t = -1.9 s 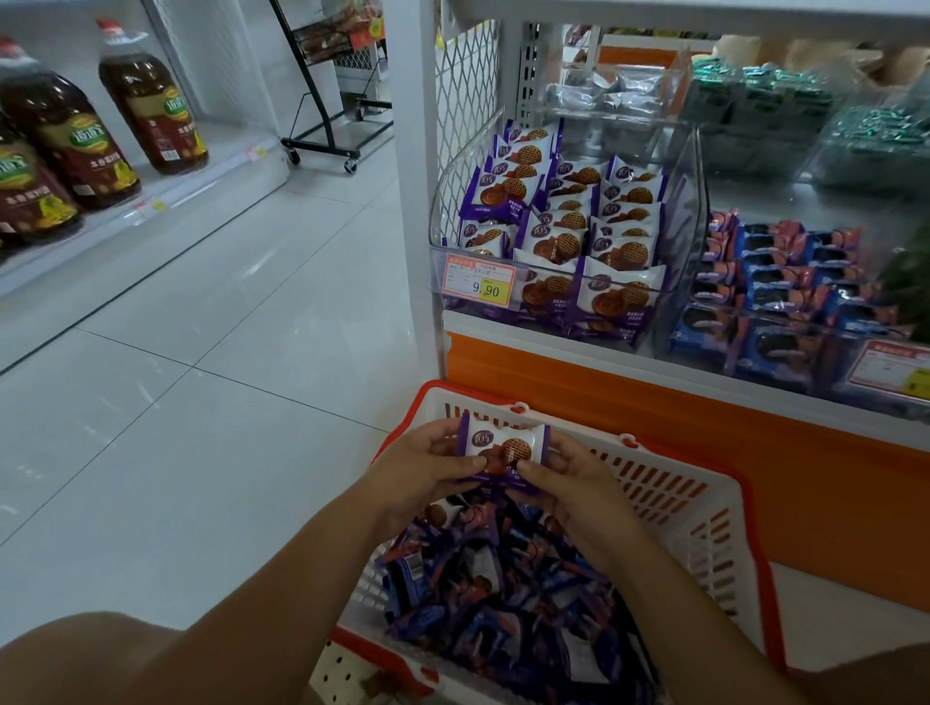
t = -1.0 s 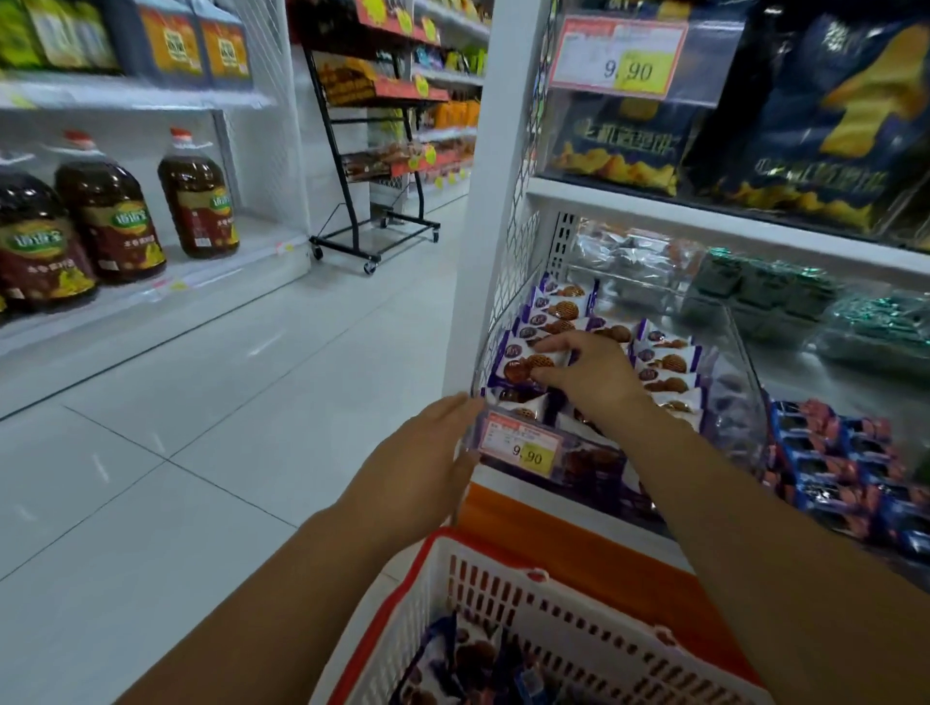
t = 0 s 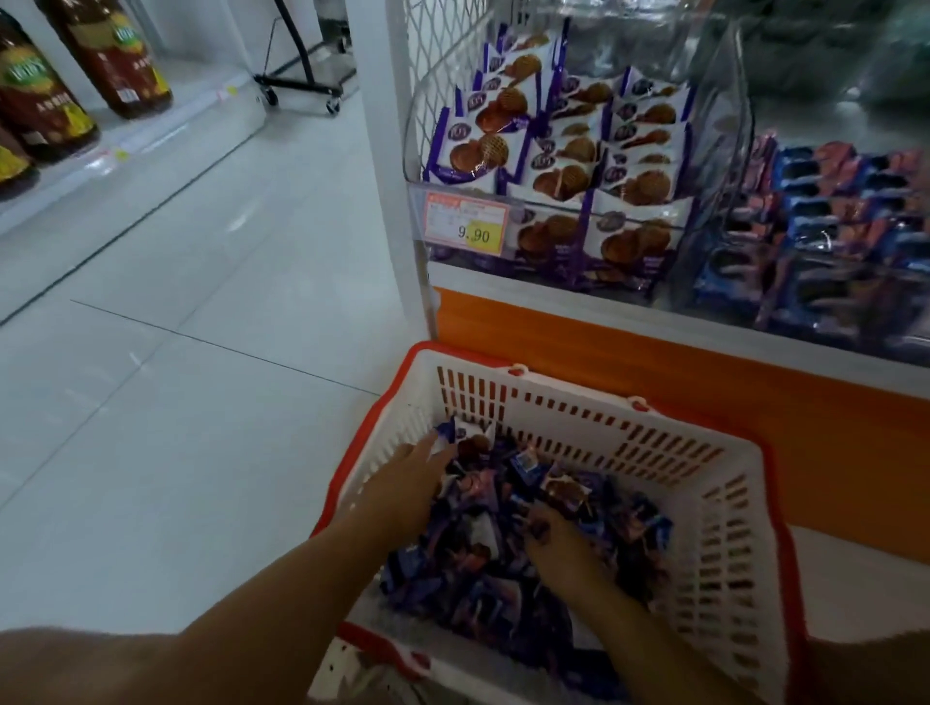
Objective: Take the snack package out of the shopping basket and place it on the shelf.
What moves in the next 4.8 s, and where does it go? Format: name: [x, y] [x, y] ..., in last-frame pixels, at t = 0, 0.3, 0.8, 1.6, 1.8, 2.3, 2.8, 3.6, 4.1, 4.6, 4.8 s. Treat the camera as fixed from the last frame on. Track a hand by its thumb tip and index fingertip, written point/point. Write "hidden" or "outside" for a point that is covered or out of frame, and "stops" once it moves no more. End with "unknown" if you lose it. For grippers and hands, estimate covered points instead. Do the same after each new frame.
white and purple cookie packet: hidden hidden [504, 472] [504, 383] [497, 192] [459, 145] [448, 158] stops
left hand: [430, 505]/[451, 443] [456, 489]/[455, 473] [499, 462]/[503, 455] [477, 361]/[494, 359] [405, 187]/[424, 157] [435, 190]/[429, 137] [434, 215]/[429, 140] [474, 425]/[487, 383] [474, 515]/[473, 457] [504, 481]/[506, 475] [510, 468]/[520, 459]
right hand: [522, 533]/[534, 504] [528, 518]/[521, 521] [519, 469]/[510, 459] [515, 382]/[527, 313] [525, 194]/[518, 141] [469, 146]/[473, 117] [463, 173]/[458, 139] [540, 422]/[536, 412] [561, 529]/[564, 478] [536, 464]/[533, 486] [524, 469]/[527, 465]

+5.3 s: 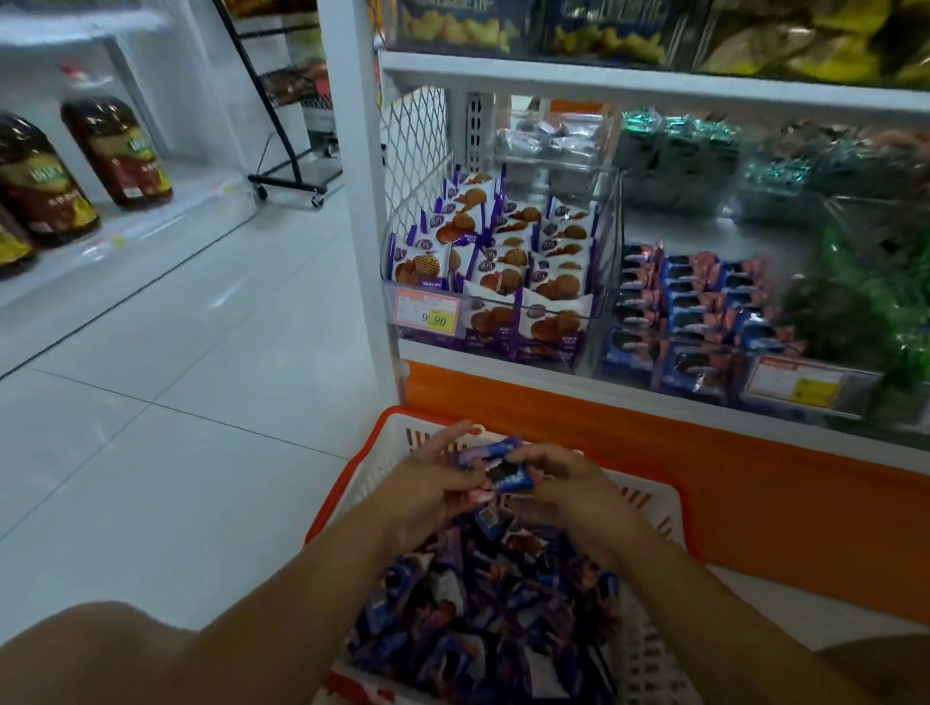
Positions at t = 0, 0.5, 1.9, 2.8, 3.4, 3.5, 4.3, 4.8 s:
blue and pink cookie packet: [497, 468] [555, 395] [631, 234] [643, 241] stops
white and purple cookie packet: hidden hidden hidden hidden [537, 605] [525, 575] [503, 535] [501, 454]
left hand: [484, 473]/[481, 420] [546, 421]/[543, 368] [630, 269]/[639, 222] [455, 629]/[457, 589] [508, 599]/[492, 556] [510, 565]/[492, 541] [499, 526]/[506, 520] [495, 441]/[496, 427]
right hand: [521, 486]/[505, 456] [580, 364]/[563, 358] [624, 246]/[632, 227] [587, 599]/[572, 570] [542, 588]/[541, 582] [534, 566]/[525, 555] [517, 520]/[513, 506] [513, 445]/[516, 431]

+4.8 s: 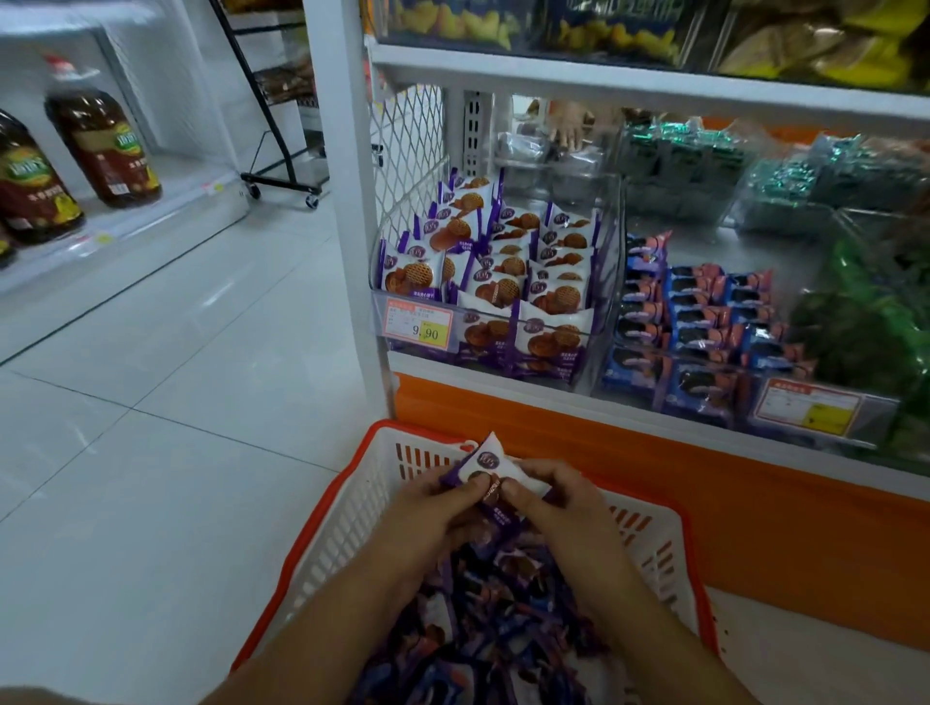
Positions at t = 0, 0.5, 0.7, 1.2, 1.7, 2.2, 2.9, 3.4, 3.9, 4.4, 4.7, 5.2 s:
white and purple cookie packet: [494, 477] [537, 184] [527, 191] stops
white and purple cookie packet: hidden hidden hidden hidden hidden hidden [494, 589] [501, 559] [485, 518] [526, 225] [524, 190] [511, 217]
left hand: [488, 464]/[489, 448] [448, 300]/[440, 232] [441, 302]/[439, 251] [443, 298]/[440, 239] [462, 528]/[479, 484] [445, 700]/[460, 652] [479, 580]/[483, 567] [481, 571]/[481, 557] [483, 524]/[486, 509] [448, 279]/[447, 226] [437, 285]/[440, 243] [429, 285]/[430, 240]
right hand: [507, 469]/[511, 453] [542, 175]/[551, 163] [530, 182]/[539, 171] [513, 177]/[534, 148] [518, 511]/[507, 522] outside/[496, 690] [501, 572]/[488, 567] [501, 558]/[495, 560] [485, 528]/[489, 506] [527, 232]/[537, 197] [523, 194]/[529, 170] [524, 186]/[535, 147]

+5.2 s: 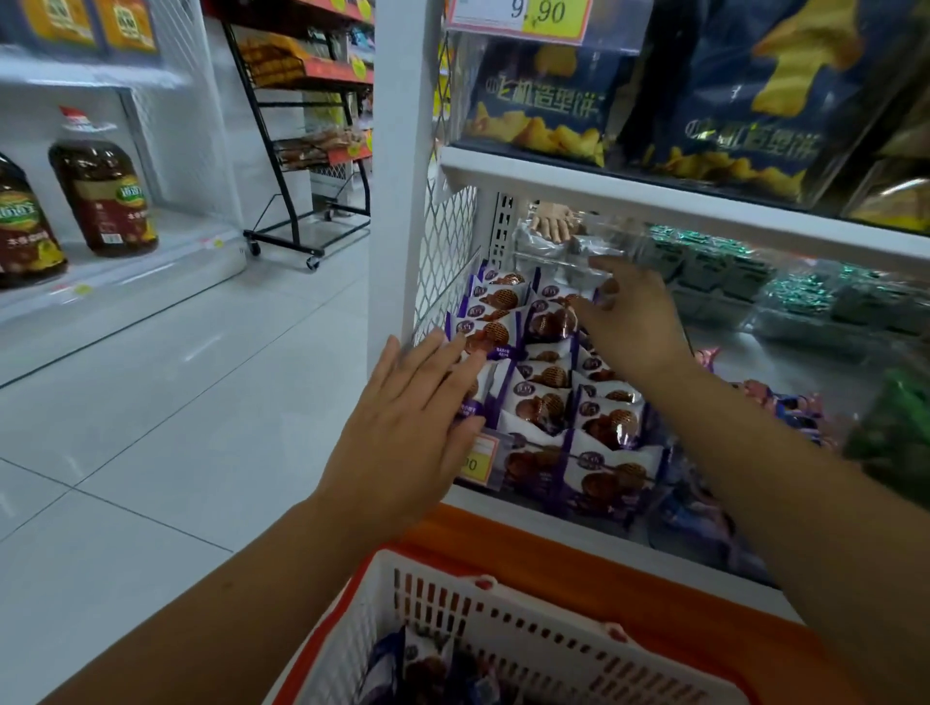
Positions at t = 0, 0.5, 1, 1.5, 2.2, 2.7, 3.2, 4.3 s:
blue and pink cookie packet: hidden hidden hidden outside outside outside outside [692, 367]
left hand: [477, 414]/[477, 357] outside outside outside outside outside/[527, 680] outside/[554, 702] [722, 444]/[718, 375]
right hand: [582, 301]/[593, 260] outside outside outside outside outside outside/[580, 681] [687, 387]/[691, 365]

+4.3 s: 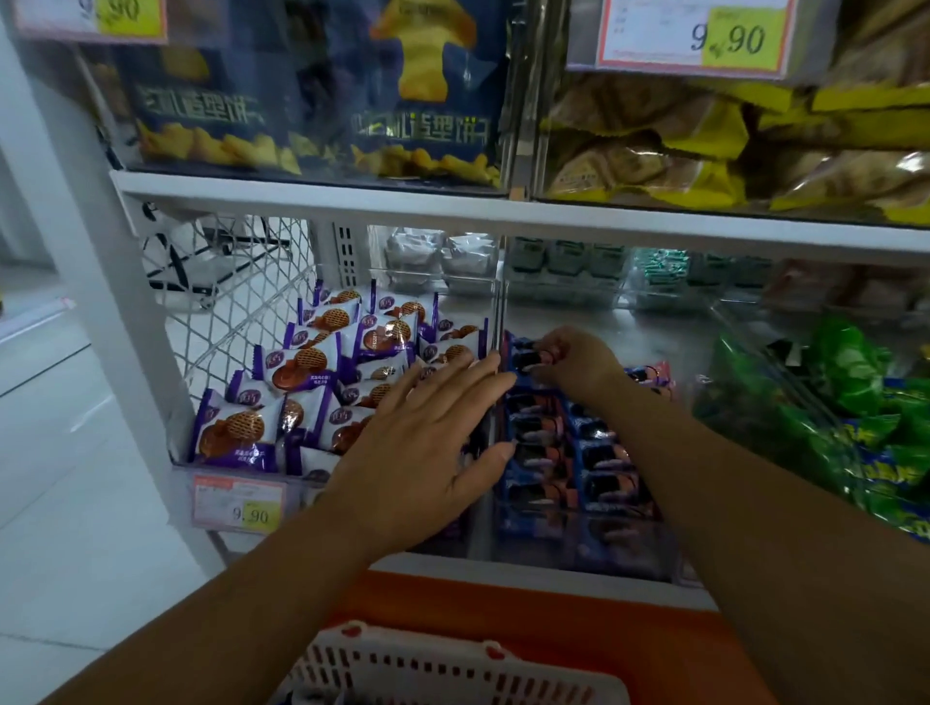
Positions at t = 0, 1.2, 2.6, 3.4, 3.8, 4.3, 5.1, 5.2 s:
blue and pink cookie packet: [532, 356] [533, 388] stops
blue and pink cookie packet: hidden hidden outside outside outside [606, 361] [538, 385] [538, 399]
left hand: [506, 441]/[508, 368] outside outside outside outside [503, 473]/[497, 383] [512, 453]/[515, 370] [504, 456]/[506, 369]
right hand: [533, 376]/[537, 353] outside outside outside outside [602, 376]/[620, 354] [542, 364]/[551, 331] [547, 328]/[557, 295]

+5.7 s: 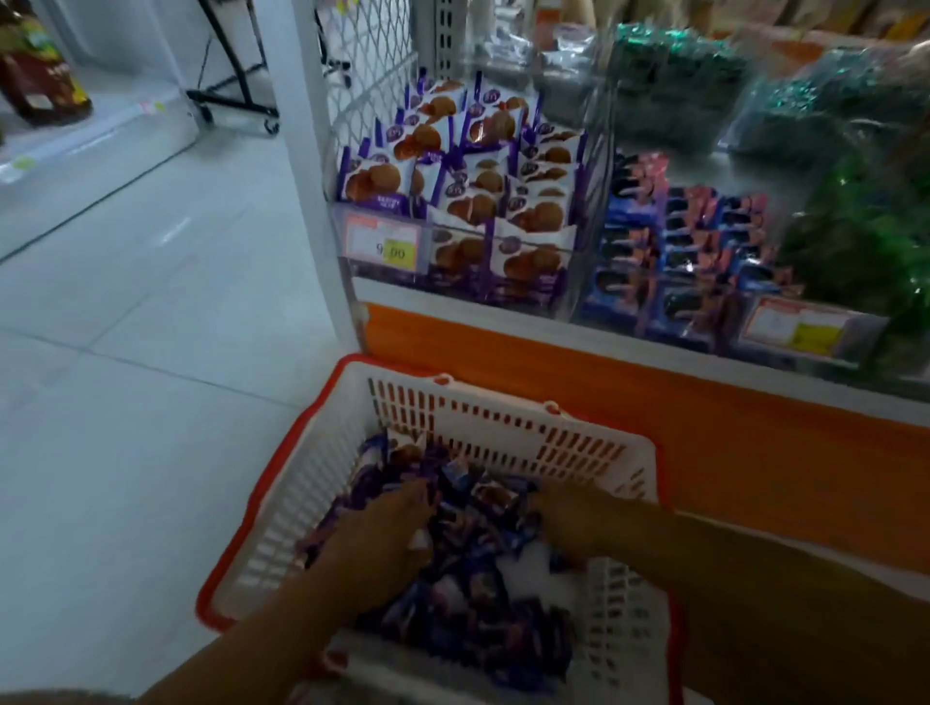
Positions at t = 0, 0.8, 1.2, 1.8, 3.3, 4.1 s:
blue and pink cookie packet: hidden [456, 563] [492, 507] [572, 344] [627, 229] [627, 229]
left hand: [431, 542]/[432, 507] [441, 561]/[434, 515] [472, 505]/[472, 492] [560, 330]/[550, 287] [440, 570]/[448, 527] [450, 551]/[445, 547]
right hand: [542, 531]/[529, 514] [464, 550]/[451, 540] [502, 496]/[486, 493] [595, 320]/[597, 278] [541, 549]/[528, 529] [514, 534]/[527, 549]

